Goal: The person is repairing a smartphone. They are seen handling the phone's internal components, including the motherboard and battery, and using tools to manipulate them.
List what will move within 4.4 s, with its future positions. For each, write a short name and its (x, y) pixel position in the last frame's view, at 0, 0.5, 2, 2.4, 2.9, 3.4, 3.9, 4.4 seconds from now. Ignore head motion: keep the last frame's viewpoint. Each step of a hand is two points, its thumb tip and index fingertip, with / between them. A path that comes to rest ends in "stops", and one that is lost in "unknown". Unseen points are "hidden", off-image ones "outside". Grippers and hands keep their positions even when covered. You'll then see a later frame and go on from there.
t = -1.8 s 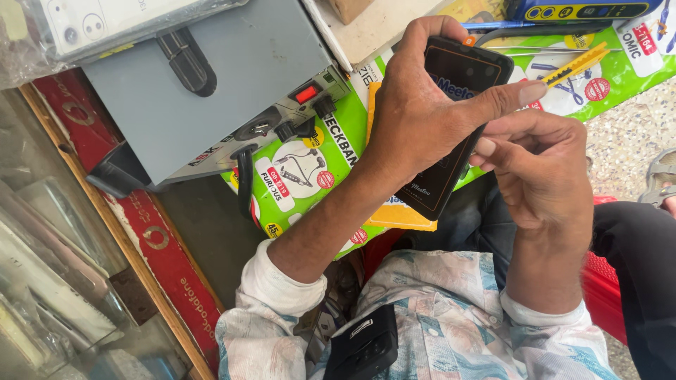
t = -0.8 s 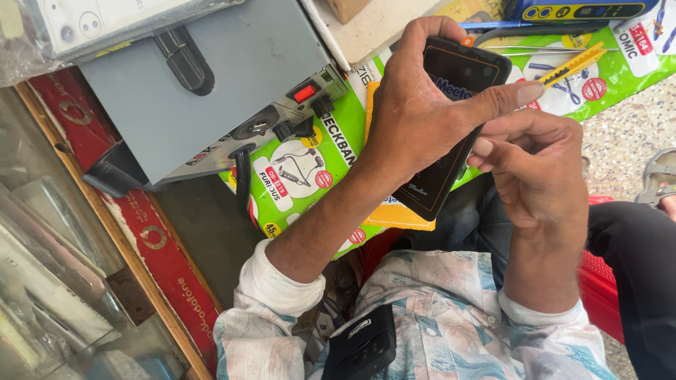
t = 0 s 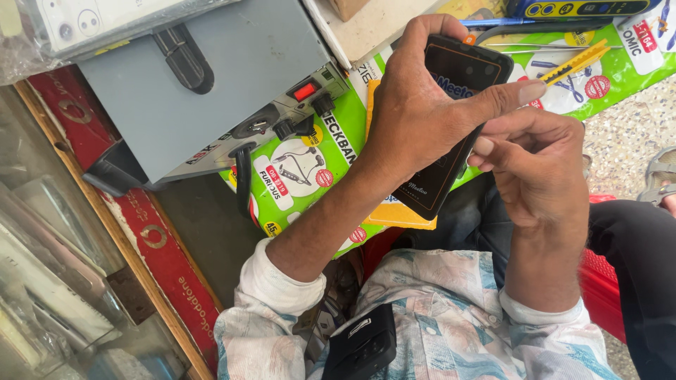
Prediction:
black smartphone with open back: (455, 129) (456, 129) (460, 116) (469, 134) (504, 139) (522, 149) (532, 163) (543, 171)
left hand: (523, 102)/(458, 43) (526, 102)/(459, 42) (480, 87)/(487, 46) (507, 97)/(493, 56) (540, 139)/(523, 103) (546, 160)/(542, 120) (555, 173)/(551, 140) (552, 183)/(558, 153)
right hand: (486, 144)/(488, 133) (486, 144)/(489, 134) (469, 206)/(531, 98) (543, 150)/(573, 105) (559, 135)/(585, 121) (560, 143)/(585, 143) (561, 159)/(585, 165) (567, 172)/(605, 176)

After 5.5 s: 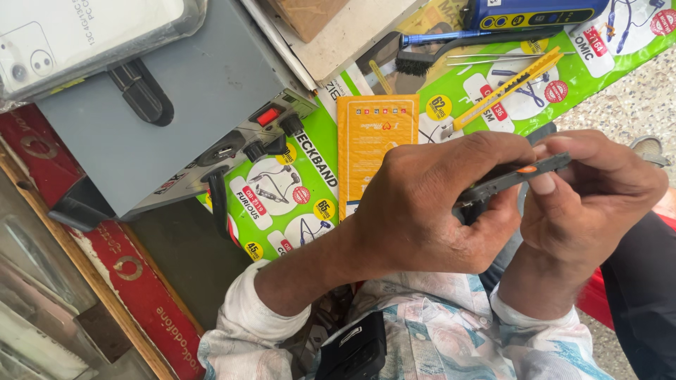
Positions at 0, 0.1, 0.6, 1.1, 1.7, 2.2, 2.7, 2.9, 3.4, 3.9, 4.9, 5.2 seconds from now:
black smartphone with open back: (510, 179) (511, 180) (514, 184) (496, 169) (512, 180) (521, 192) (521, 193) (521, 194) (519, 190) (499, 175) (510, 187) (515, 192)
left hand: (511, 186)/(515, 157) (510, 187)/(515, 157) (506, 193)/(521, 163) (505, 187)/(508, 147) (514, 190)/(519, 158) (516, 205)/(525, 164) (516, 204)/(524, 162) (515, 205)/(524, 163) (517, 199)/(530, 158) (513, 188)/(508, 156) (519, 194)/(516, 162) (517, 200)/(516, 163)
right hand: (536, 172)/(563, 145) (535, 175)/(555, 148) (537, 178)/(545, 151) (533, 173)/(548, 151) (533, 175)/(550, 155) (538, 183)/(552, 157) (537, 184)/(547, 161) (540, 183)/(549, 160) (541, 180)/(546, 156) (545, 177)/(560, 155) (549, 182)/(568, 160) (546, 181)/(567, 165)

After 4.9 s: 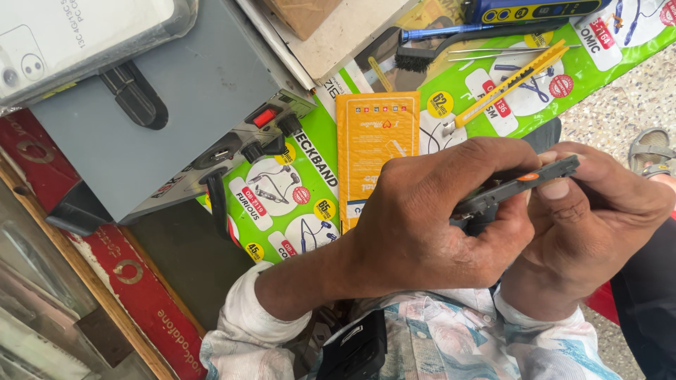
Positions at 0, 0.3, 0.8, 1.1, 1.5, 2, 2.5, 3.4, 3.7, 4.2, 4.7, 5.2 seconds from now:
black smartphone with open back: (513, 188) (518, 192) (531, 206) (531, 203) (497, 176) (487, 169) (479, 162) (492, 166) (502, 174) (515, 189) (489, 181) (492, 188)
left hand: (522, 197)/(520, 165) (520, 203)/(519, 166) (516, 218)/(532, 176) (523, 215)/(533, 172) (517, 196)/(511, 158) (512, 190)/(501, 145) (508, 183)/(495, 142) (511, 178)/(500, 142) (514, 185)/(509, 153) (517, 199)/(522, 171) (513, 202)/(507, 162) (518, 206)/(509, 168)
right hand: (552, 182)/(572, 159) (550, 180)/(571, 163) (553, 192)/(560, 167) (555, 191)/(560, 162) (544, 184)/(566, 152) (534, 179)/(553, 169) (545, 172)/(565, 169) (527, 168)/(539, 169) (534, 174)/(605, 194) (542, 188)/(589, 226) (517, 193)/(569, 263) (533, 187)/(591, 219)

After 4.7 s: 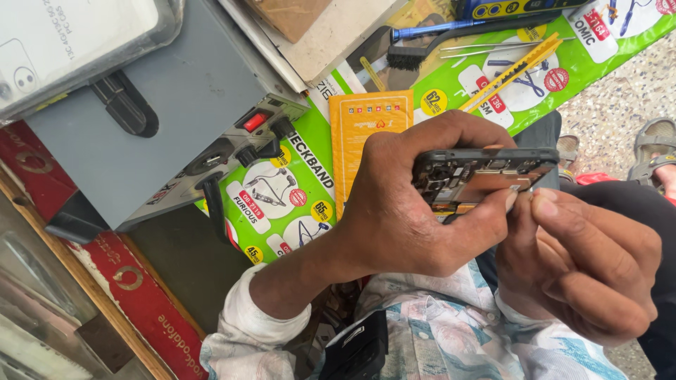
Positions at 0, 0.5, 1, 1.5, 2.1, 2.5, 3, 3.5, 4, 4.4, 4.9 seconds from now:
black smartphone with open back: (483, 179) (486, 186) (485, 181) (439, 161) (439, 161) (436, 159) (438, 153) (438, 152) (439, 151) (446, 149) (454, 147)
left hand: (506, 201)/(498, 161) (510, 204)/(500, 167) (504, 198)/(500, 163) (466, 138)/(449, 104) (466, 141)/(449, 102) (462, 132)/(447, 98) (468, 137)/(446, 97) (469, 130)/(449, 95) (468, 132)/(449, 93) (472, 139)/(453, 99) (485, 147)/(471, 110)
right hand: (512, 191)/(566, 261) (529, 184)/(588, 215) (539, 189)/(596, 204) (517, 160)/(572, 163) (502, 180)/(547, 152) (505, 181)/(547, 167) (491, 185)/(543, 154) (494, 170)/(551, 145) (494, 164)/(538, 139) (497, 162)/(546, 142) (495, 172)/(537, 153)

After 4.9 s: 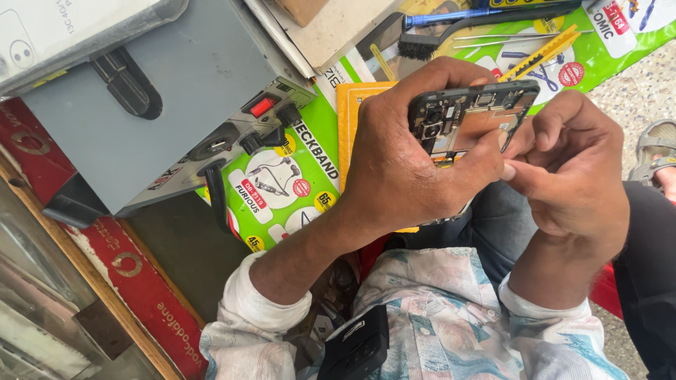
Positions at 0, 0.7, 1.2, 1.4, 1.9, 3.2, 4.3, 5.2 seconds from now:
black smartphone with open back: (465, 140) (465, 141) (474, 138) (475, 140) (495, 157) (512, 168) (527, 194) (496, 171)
left hand: (499, 139)/(487, 100) (502, 141)/(487, 100) (504, 145)/(497, 104) (505, 147)/(499, 109) (515, 163)/(517, 125) (520, 179)/(521, 145) (517, 197)/(550, 162) (512, 188)/(520, 154)
right hand: (504, 167)/(548, 149) (507, 152)/(519, 131) (516, 152)/(522, 146) (515, 149)/(526, 140) (535, 161)/(557, 148) (540, 168)/(562, 167) (555, 191)/(578, 165) (550, 181)/(564, 150)

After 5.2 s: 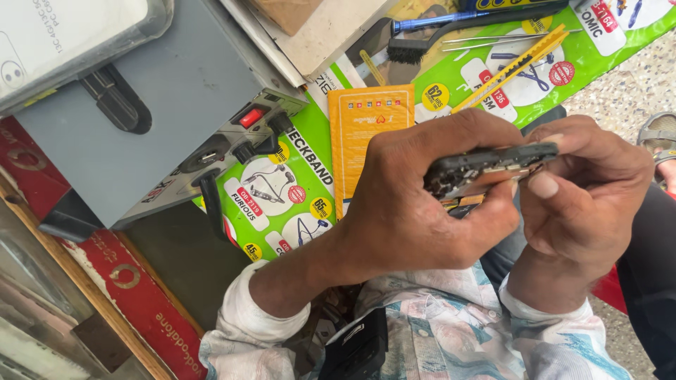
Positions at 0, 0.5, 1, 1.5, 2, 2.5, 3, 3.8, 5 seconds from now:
black smartphone with open back: (488, 173) (486, 168) (543, 201) (528, 200) (507, 179) (498, 172) (498, 176) (488, 165) (421, 138)
left hand: (503, 191)/(508, 158) (503, 187)/(504, 155) (500, 212)/(533, 186) (501, 207)/(540, 174) (510, 190)/(529, 160) (509, 186)/(517, 157) (511, 193)/(520, 164) (505, 175)/(503, 145) (432, 92)/(411, 73)
right hand: (543, 181)/(556, 150) (537, 175)/(555, 148) (547, 189)/(574, 171) (538, 182)/(565, 167) (549, 168)/(563, 160) (547, 159)/(557, 146) (558, 171)/(549, 159) (541, 156)/(540, 137) (501, 154)/(493, 143)

